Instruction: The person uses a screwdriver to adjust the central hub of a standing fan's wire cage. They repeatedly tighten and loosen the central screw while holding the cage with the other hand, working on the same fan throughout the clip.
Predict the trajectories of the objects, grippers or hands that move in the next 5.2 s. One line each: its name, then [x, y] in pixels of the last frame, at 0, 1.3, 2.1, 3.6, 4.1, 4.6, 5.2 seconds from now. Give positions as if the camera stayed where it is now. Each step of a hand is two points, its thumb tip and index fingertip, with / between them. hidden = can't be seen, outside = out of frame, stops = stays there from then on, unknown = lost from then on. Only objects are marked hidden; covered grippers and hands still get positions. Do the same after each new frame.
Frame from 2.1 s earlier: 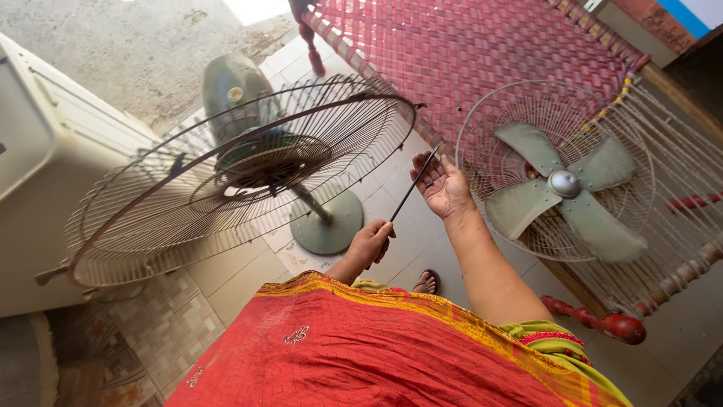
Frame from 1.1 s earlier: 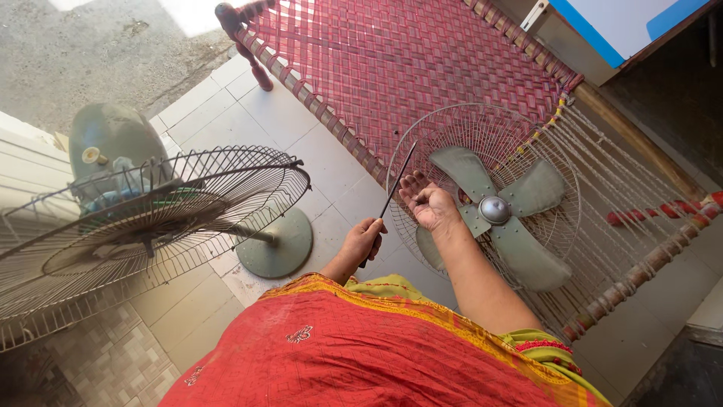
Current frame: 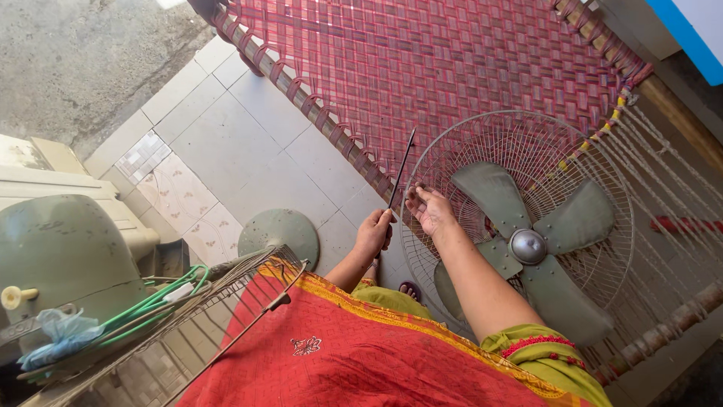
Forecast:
long black-handled screwdriver: [396, 187] [399, 187] [400, 200] [367, 277] [348, 250] [355, 249] [340, 282]
left hand: [388, 211]/[393, 222] [401, 206]/[395, 211] [403, 218]/[397, 222] [370, 355]/[342, 321] outside outside [236, 293]/[245, 286]
right hand: [419, 189]/[418, 187] [444, 160]/[442, 157] [470, 143]/[470, 141] [368, 262]/[361, 261] [348, 253]/[345, 254] [369, 274]/[363, 267] [329, 265]/[323, 268]

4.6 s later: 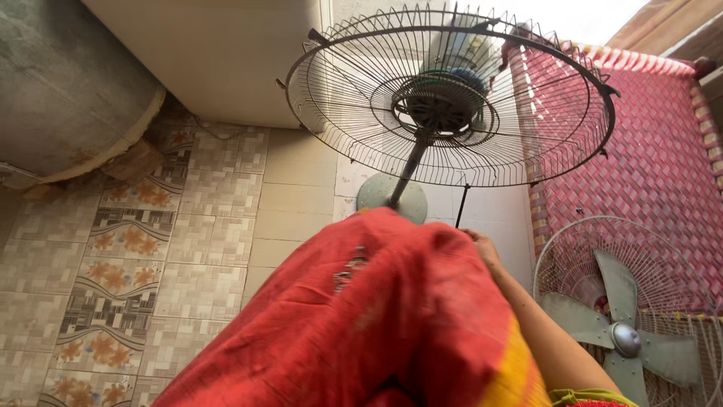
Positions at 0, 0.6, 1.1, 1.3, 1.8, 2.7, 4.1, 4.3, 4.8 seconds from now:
long black-handled screwdriver: [460, 215] [432, 225] [432, 211] [432, 204] [428, 207] [415, 212] [462, 161] [464, 156] [467, 152]
green standing fan with wire cage: [441, 107] [441, 107] [441, 107] [399, 80] [390, 36] [423, 27] [424, 56] [425, 67] [413, 68]
left hand: [542, 352]/[574, 349] [397, 163]/[401, 165] [373, 128]/[382, 128] [375, 123]/[382, 122] [381, 105]/[386, 109] [417, 100]/[431, 111] [415, 113]/[425, 134] [398, 126]/[405, 139] [380, 130]/[382, 129]
right hand: [454, 238]/[451, 231] [438, 208]/[428, 208] [436, 196]/[426, 197] [436, 194]/[426, 194] [433, 189]/[427, 188] [420, 194]/[410, 192] [455, 144]/[455, 138] [461, 134]/[462, 134] [451, 137]/[458, 130]

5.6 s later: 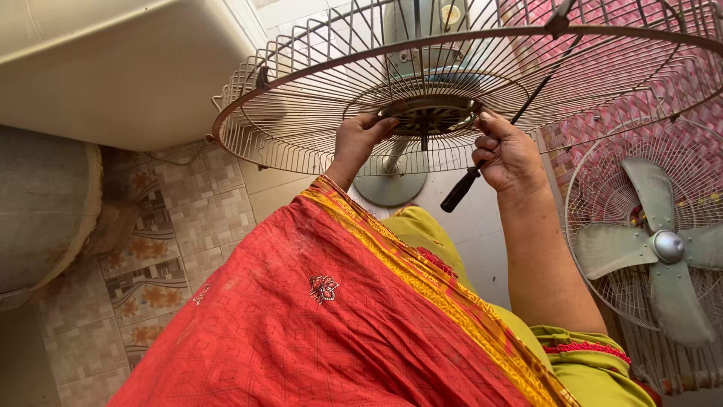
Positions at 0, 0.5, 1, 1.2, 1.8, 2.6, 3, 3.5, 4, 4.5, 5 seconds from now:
long black-handled screwdriver: [506, 129] [516, 126] [513, 136] [514, 138] [492, 168] [459, 213] stops
left hand: [394, 122]/[391, 122] [395, 124]/[392, 124] [395, 129]/[389, 136] [395, 131]/[387, 141] [398, 127]/[389, 137] [401, 128]/[389, 137] [403, 134]/[388, 140] stops
right hand: [489, 115]/[484, 109] [493, 117]/[492, 117] [497, 122]/[493, 127] [497, 125]/[493, 131] [499, 146]/[484, 134] [454, 176]/[450, 167] [451, 174]/[452, 154] [451, 171]/[454, 153] [452, 171]/[453, 154] [453, 170]/[453, 154] [460, 168]/[452, 156]

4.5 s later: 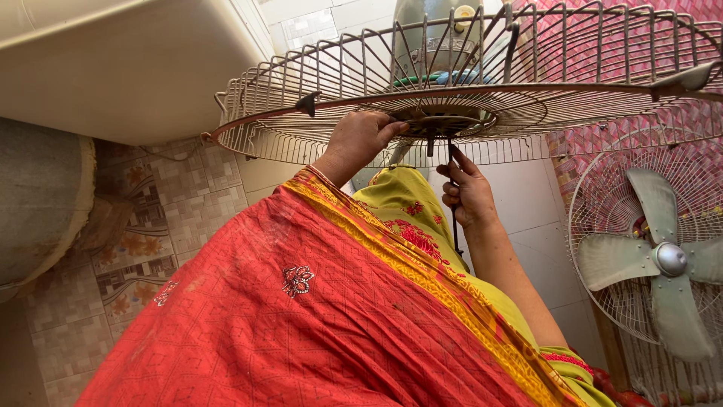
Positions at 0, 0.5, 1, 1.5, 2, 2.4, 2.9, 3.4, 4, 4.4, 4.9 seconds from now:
long black-handled screwdriver: [453, 208] [453, 208] [454, 207] [453, 205] [454, 204] [455, 204] [453, 202] [455, 204] [454, 152] [452, 150] [455, 145]
green standing fan with wire cage: [436, 119] [437, 119] [438, 117] [439, 117] [438, 116] [439, 115] [439, 114] [442, 118] [442, 112] [438, 113] [444, 107]
left hand: [406, 128]/[390, 134] [406, 129]/[389, 136] [405, 130]/[388, 136] [406, 126]/[390, 133] [407, 126]/[390, 131] [409, 127]/[393, 129] [407, 129]/[394, 128] [406, 133]/[399, 129] [408, 128]/[396, 131] [407, 128]/[398, 120] [447, 136]/[446, 145]
right hand: [451, 165]/[451, 148] [457, 162]/[450, 150] [453, 156]/[445, 155] [459, 154]/[448, 149] [455, 154]/[453, 136] [455, 154]/[450, 139] [453, 148]/[444, 144] [454, 146]/[446, 141] [452, 146]/[449, 140] [453, 147]/[453, 138] [457, 145]/[457, 136]

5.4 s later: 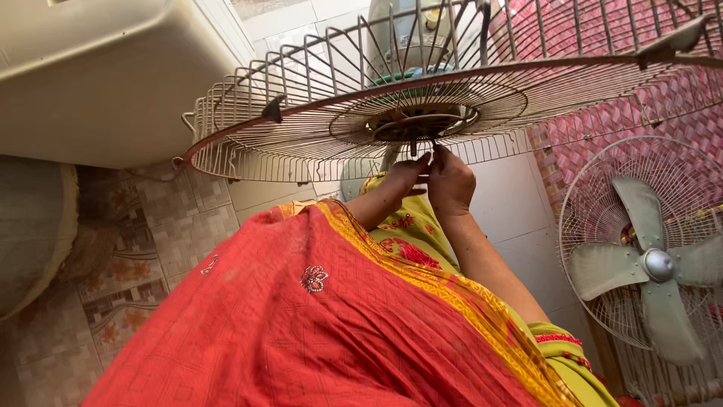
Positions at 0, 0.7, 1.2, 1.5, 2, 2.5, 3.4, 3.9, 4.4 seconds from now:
long black-handled screwdriver: [436, 153] [443, 187] [448, 211] [452, 210] [454, 206] [454, 204] [462, 203] [468, 201] [466, 196]
green standing fan with wire cage: [420, 122] [427, 119] [428, 122] [430, 122] [436, 116] [435, 117] [421, 135] [429, 118] [429, 120]
left hand: [426, 156]/[433, 166] [436, 141]/[439, 144] [443, 139]/[445, 145] [448, 145]/[453, 149] [453, 146]/[458, 150] [452, 147]/[459, 151] [440, 145]/[455, 148] [429, 139]/[444, 140] [428, 132]/[440, 134]
right hand: [437, 157]/[436, 148] [440, 153]/[457, 143] [465, 229]/[441, 241] [453, 234]/[454, 257] [451, 226]/[452, 254] [451, 230]/[453, 256] [466, 224]/[474, 240] [466, 215]/[473, 236] [464, 210]/[469, 234]

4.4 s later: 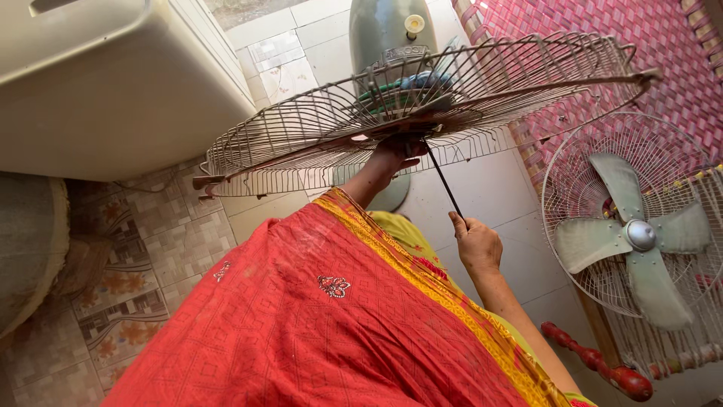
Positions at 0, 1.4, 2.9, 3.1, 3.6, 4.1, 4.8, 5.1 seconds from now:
long black-handled screwdriver: [452, 200] [453, 205] [426, 215] [422, 214] [425, 203] [427, 202] [404, 226] [428, 230]
green standing fan with wire cage: [407, 128] [405, 136] [385, 141] [381, 139] [374, 136] stops
left hand: [407, 140]/[419, 140] [374, 153]/[385, 148] [382, 131]/[400, 131] [373, 130]/[392, 130] [364, 128]/[382, 126] stops
right hand: [452, 214]/[460, 237] [452, 220]/[459, 244] [433, 224]/[420, 228] [429, 222]/[415, 227] [430, 218]/[425, 222] [432, 218]/[432, 222] [419, 242]/[406, 229] [446, 259]/[428, 249]

